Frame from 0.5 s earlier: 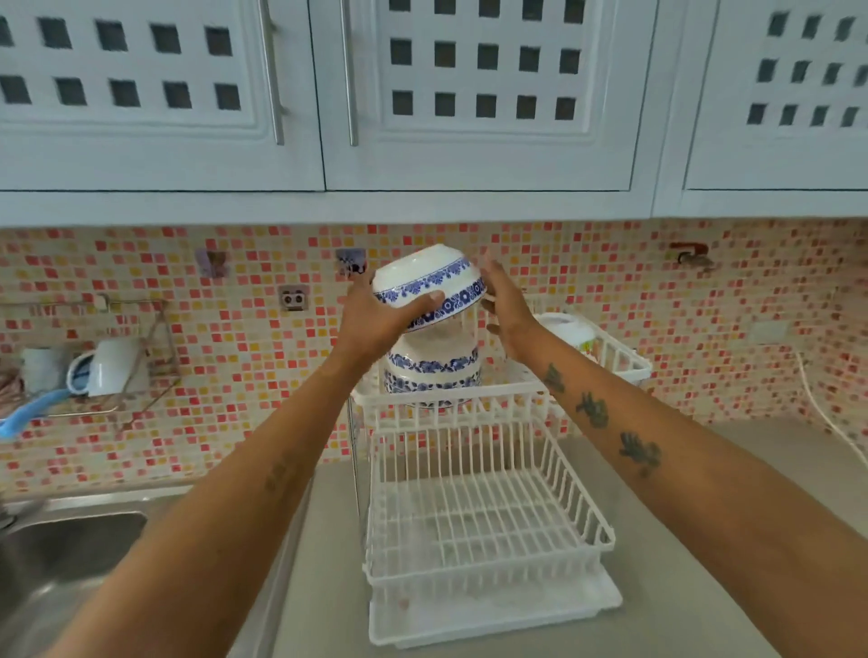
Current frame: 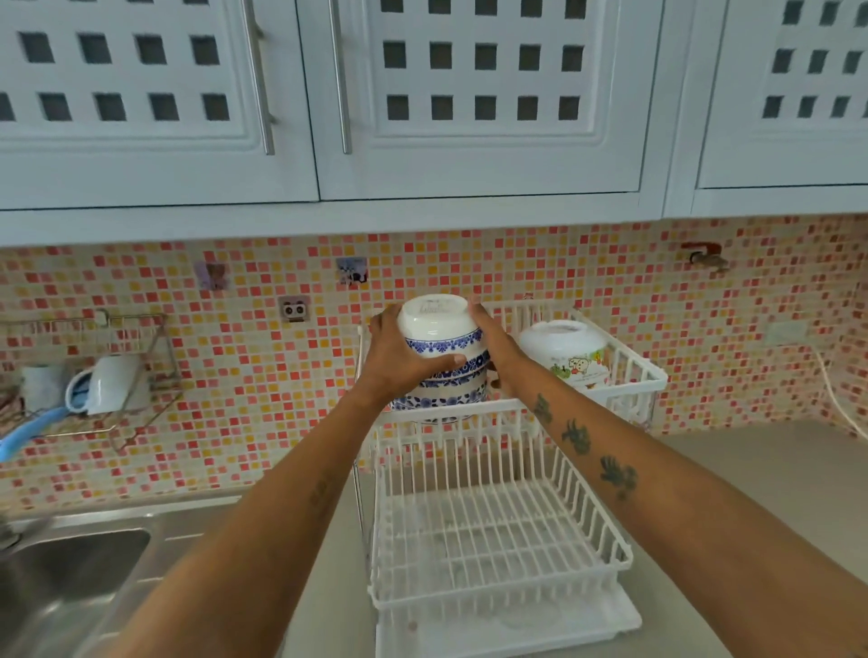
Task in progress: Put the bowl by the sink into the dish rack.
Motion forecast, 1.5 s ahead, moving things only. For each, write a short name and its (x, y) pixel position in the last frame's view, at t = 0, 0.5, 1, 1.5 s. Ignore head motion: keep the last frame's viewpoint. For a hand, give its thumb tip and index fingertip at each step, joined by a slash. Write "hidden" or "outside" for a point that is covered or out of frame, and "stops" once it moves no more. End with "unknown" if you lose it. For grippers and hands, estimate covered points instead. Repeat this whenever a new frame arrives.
white bowl with blue patterned bands: (441, 335) (438, 347) (437, 351) (436, 355)
left hand: (460, 359)/(406, 304) (455, 368)/(404, 317) (453, 373)/(400, 325) (431, 327)/(401, 326)
right hand: (472, 302)/(454, 324) (460, 314)/(447, 339) (457, 318)/(453, 343) (459, 324)/(452, 337)

